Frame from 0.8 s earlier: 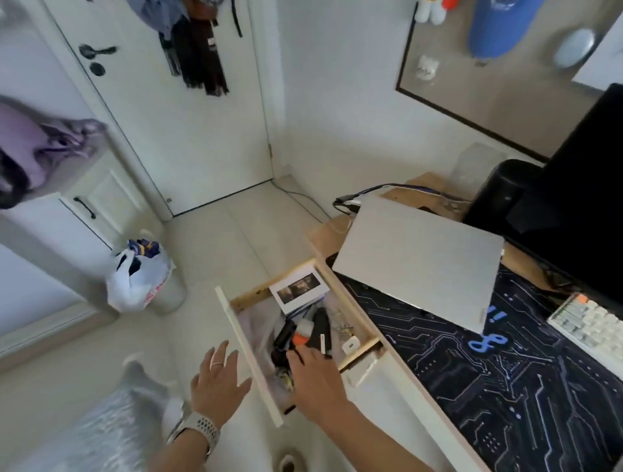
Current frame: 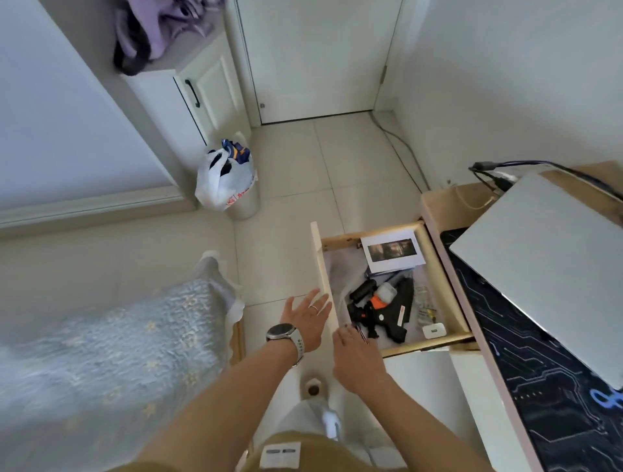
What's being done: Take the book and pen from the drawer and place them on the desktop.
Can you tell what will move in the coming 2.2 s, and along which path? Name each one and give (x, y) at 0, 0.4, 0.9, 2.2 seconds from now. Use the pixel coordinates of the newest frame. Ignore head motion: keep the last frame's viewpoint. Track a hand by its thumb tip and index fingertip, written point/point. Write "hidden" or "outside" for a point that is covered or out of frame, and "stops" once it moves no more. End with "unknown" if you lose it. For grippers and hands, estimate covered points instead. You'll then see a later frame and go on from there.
wooden desk drawer with white front: (382, 289) (388, 289) (408, 282) (431, 261)
left hand: (311, 327)/(328, 299) (320, 325)/(336, 298) (357, 315)/(376, 291) (426, 305)/(446, 280)
right hand: (343, 351)/(338, 326) (345, 348)/(348, 327) (389, 337)/(388, 321) (450, 344)/(453, 318)

